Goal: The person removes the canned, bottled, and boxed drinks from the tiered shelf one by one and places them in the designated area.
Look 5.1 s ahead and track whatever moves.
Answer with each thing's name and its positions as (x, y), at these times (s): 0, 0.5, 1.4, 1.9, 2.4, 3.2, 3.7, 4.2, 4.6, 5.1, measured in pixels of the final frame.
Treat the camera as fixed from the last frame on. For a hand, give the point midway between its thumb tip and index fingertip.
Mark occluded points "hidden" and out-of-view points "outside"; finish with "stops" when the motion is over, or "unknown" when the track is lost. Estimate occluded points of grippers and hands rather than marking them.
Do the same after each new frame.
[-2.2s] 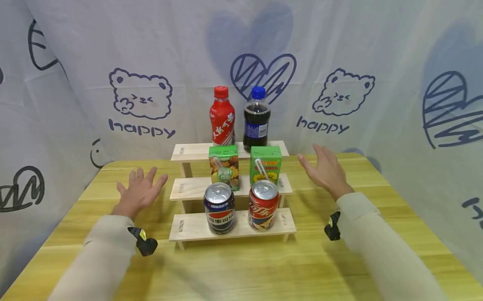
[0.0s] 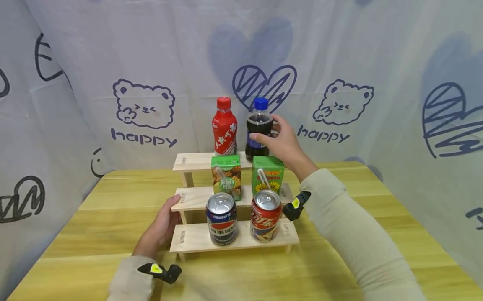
cola bottle with blue cap: (260, 132) (264, 133) (280, 132) (290, 133) (313, 138) (323, 168) (324, 178) (324, 184) stops
right hand: (257, 126) (261, 127) (277, 127) (286, 127) (308, 130) (320, 160) (320, 170) (320, 176) (319, 178) (322, 175)

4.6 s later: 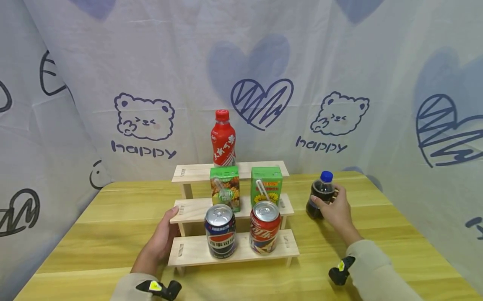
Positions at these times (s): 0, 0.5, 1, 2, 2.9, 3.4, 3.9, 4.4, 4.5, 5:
red drink bottle: (223, 140) (223, 140) (223, 140) (223, 140) (224, 141) (224, 141) (225, 141) (231, 141) (234, 141) (248, 141)
right hand: (318, 188) (320, 184) (325, 168) (259, 134) (230, 133) (224, 131) (221, 138) (227, 138) (230, 138) (244, 137)

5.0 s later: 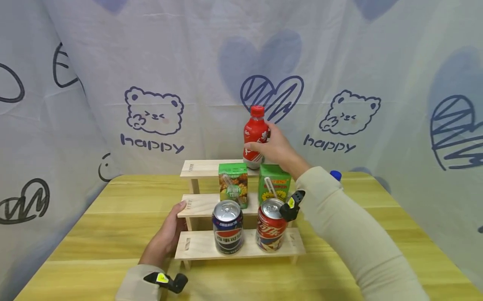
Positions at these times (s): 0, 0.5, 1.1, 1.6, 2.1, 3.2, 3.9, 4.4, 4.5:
red drink bottle: (256, 138) (268, 138) (284, 140) (293, 141) (304, 143) (335, 148) (355, 148) (368, 152) (369, 158)
right hand: (252, 134) (263, 135) (277, 138) (286, 139) (296, 139) (325, 143) (343, 143) (356, 147) (359, 152)

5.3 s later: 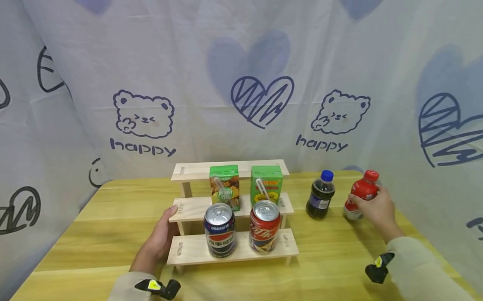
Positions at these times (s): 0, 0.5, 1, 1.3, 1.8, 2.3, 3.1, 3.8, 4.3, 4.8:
right hand: (355, 188) (349, 189) (350, 188) (357, 189) (341, 188) (299, 182) (271, 180) (270, 180) (272, 181) (276, 182)

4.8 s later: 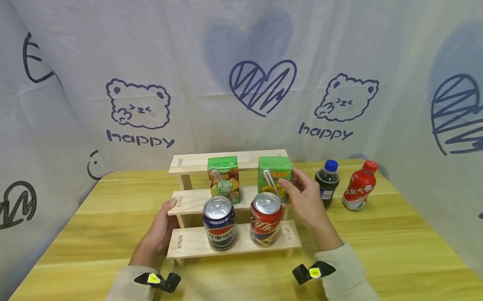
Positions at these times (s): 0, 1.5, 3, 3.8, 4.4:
green drink carton with yellow flowers: (274, 177) (354, 196) (373, 213) stops
right hand: (277, 173) (357, 187) (374, 203) (382, 195) (357, 169)

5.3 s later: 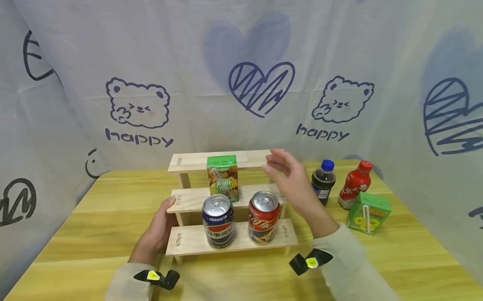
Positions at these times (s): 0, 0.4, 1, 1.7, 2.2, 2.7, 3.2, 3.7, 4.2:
green juice carton with mixed fruit picture: (223, 178) (223, 178) (224, 178) (223, 178) (227, 178) (237, 178) (254, 178) (277, 178) (301, 177)
right hand: (265, 158) (242, 156) (229, 156) (223, 162) (226, 161) (236, 162) (253, 161) (276, 162) (301, 161)

